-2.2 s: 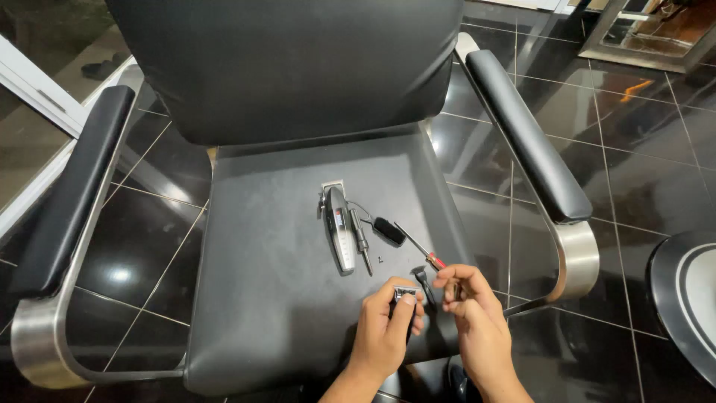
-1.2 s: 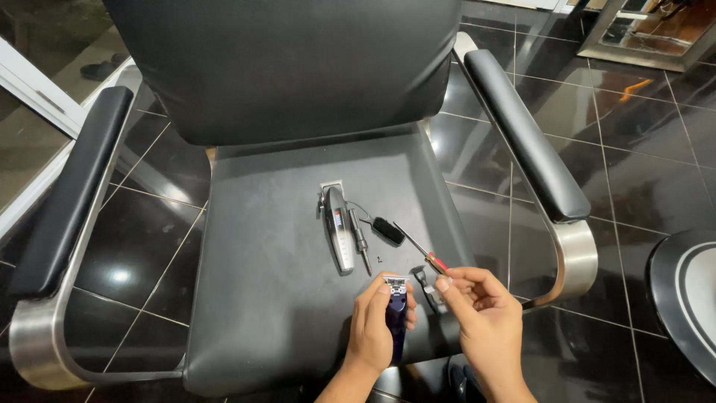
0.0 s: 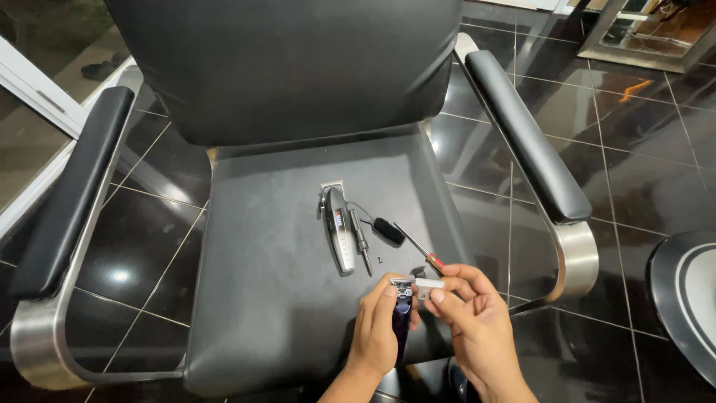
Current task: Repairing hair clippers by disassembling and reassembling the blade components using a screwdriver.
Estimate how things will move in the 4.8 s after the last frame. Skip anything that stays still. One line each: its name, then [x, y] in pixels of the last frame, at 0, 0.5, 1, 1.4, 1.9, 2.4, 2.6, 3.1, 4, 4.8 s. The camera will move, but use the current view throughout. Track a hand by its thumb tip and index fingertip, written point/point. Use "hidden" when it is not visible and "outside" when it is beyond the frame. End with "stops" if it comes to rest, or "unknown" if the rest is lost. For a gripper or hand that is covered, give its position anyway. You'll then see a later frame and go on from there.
silver trimmer blade plate: [428, 289] [418, 290] [412, 291] [411, 291] [410, 292] [408, 295] [407, 296] [409, 295] [453, 317] hidden
left hand: [391, 286]/[415, 296] [397, 288]/[418, 296] [409, 290]/[422, 300] [411, 289]/[422, 299] [412, 290]/[424, 300] [411, 292]/[422, 306] [409, 293]/[419, 309] [408, 293]/[417, 302] [401, 291]/[416, 301] [405, 304]/[423, 305]
right hand: [439, 293]/[442, 269] [435, 290]/[443, 278] [427, 292]/[440, 285] [427, 292]/[440, 284] [423, 293]/[418, 288] [423, 295]/[417, 295] [422, 296]/[417, 299] [419, 299]/[417, 293] [452, 299]/[442, 297] [422, 298]/[423, 293]

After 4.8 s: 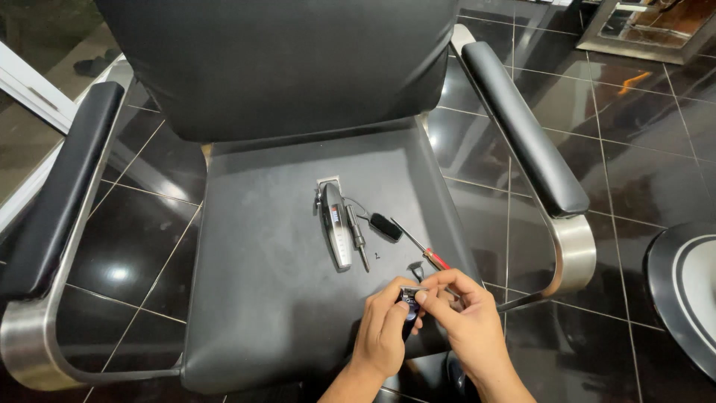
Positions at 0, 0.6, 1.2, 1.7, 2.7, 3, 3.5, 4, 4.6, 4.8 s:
left hand: [404, 301]/[422, 301] [405, 304]/[423, 302] [406, 305]/[427, 304] [406, 302]/[427, 305] [420, 318]/[416, 294] [410, 318]/[410, 292] stops
right hand: [421, 294]/[422, 289] [424, 294]/[419, 289] [425, 299]/[422, 296] [425, 299]/[422, 295] [442, 305]/[441, 299] [433, 310]/[430, 307] stops

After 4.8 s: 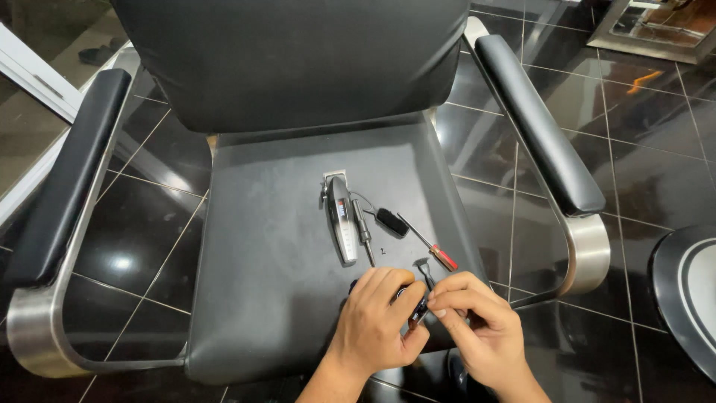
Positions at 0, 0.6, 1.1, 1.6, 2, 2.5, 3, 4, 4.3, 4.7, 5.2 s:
dark blue hair trimmer: [416, 309] [411, 308] [412, 306] [412, 306] [408, 305] [407, 304] [400, 300] [405, 296] [408, 298] stops
left hand: [416, 317]/[420, 288] [423, 316]/[422, 294] [426, 312]/[420, 293] [426, 311]/[421, 296] [423, 302]/[422, 298] [418, 303]/[422, 303] [399, 276]/[411, 291] [418, 287]/[425, 297] [422, 291]/[428, 303] stops
right hand: [437, 310]/[433, 306] [433, 306]/[430, 300] [433, 304]/[432, 297] [429, 306]/[428, 298] [428, 306]/[426, 295] [426, 306]/[424, 295] [437, 310]/[427, 278] [428, 288]/[423, 283] [431, 289]/[428, 285] stops

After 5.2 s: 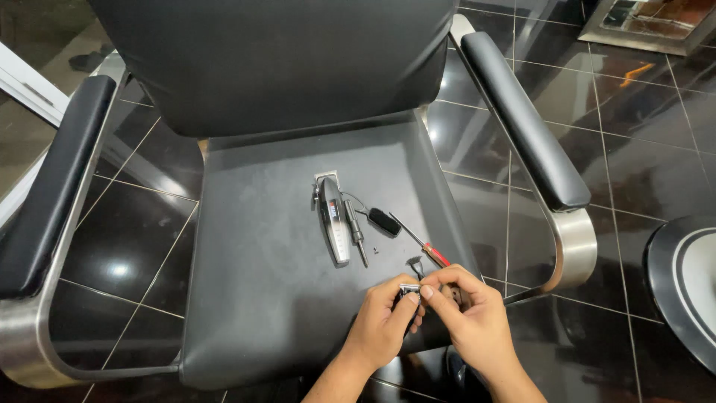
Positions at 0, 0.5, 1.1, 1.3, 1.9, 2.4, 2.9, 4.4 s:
left hand: [417, 294]/[424, 305] [417, 295]/[424, 306] [417, 292]/[425, 302] [417, 293]/[423, 304] [424, 305]/[419, 311] [416, 292]/[423, 304] [418, 290]/[420, 302] [432, 306]/[424, 300]
right hand: [425, 291]/[424, 289] [425, 294]/[425, 291] [425, 292]/[421, 288] [425, 291]/[421, 290] [427, 296]/[428, 296] [428, 290]/[421, 284] [452, 308]/[442, 279] [426, 295]/[425, 296]

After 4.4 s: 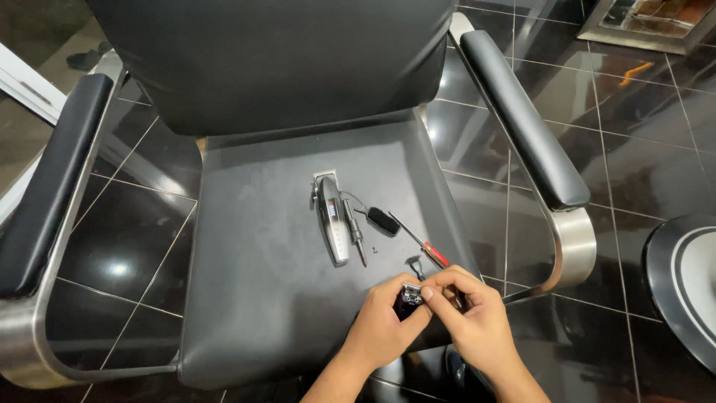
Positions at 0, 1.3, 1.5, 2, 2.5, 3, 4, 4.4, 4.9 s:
dark blue hair trimmer: [406, 306] [387, 353] [386, 355] [390, 350] [408, 335] [386, 297] [388, 299] [394, 316] [407, 323]
silver trimmer blade plate: hidden hidden hidden hidden hidden [441, 311] [427, 303] [427, 294] [420, 292]
left hand: [431, 304]/[424, 298] [444, 344]/[418, 353] [443, 342]/[419, 355] [440, 337]/[417, 344] [436, 327]/[418, 318] [417, 294]/[401, 285] [418, 297]/[407, 294] [397, 280]/[412, 288] [401, 280]/[429, 296]
right hand: [426, 293]/[425, 294] [432, 370]/[448, 380] [435, 382]/[446, 384] [429, 384]/[445, 367] [424, 347]/[433, 323] [440, 321]/[433, 296] [432, 307]/[426, 292] [443, 294]/[439, 289] [436, 291]/[430, 284]

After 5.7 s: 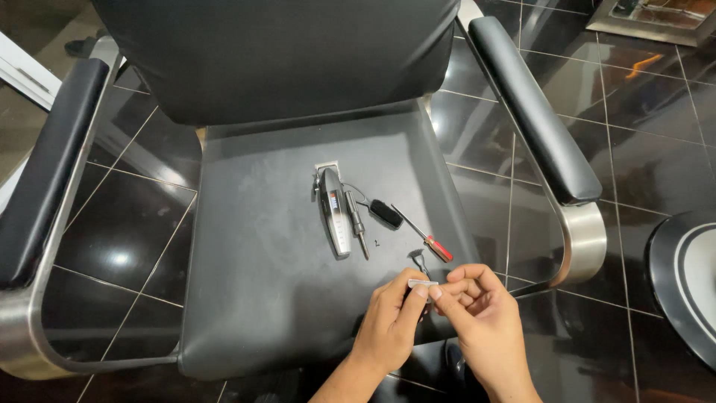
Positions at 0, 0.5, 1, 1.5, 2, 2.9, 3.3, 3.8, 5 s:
dark blue hair trimmer: [417, 315] [408, 307] [403, 309] [401, 308] [401, 308] [399, 311] [408, 315] [399, 313] [393, 323]
silver trimmer blade plate: [423, 287] [420, 292] [416, 296] [417, 295] [416, 296] [416, 300] [417, 299] [413, 301] [390, 287]
left hand: [424, 286]/[428, 293] [423, 291]/[427, 298] [419, 294]/[426, 304] [420, 290]/[428, 302] [413, 290]/[424, 304] [414, 293]/[422, 305] [408, 289]/[426, 302] [417, 302]/[423, 301] [386, 288]/[405, 271]
right hand: [438, 289]/[449, 278] [434, 297]/[442, 283] [428, 302]/[428, 297] [429, 299]/[427, 297] [424, 306]/[429, 300] [420, 314]/[426, 303] [415, 319]/[418, 289] [416, 325]/[417, 299] [408, 341]/[425, 295]

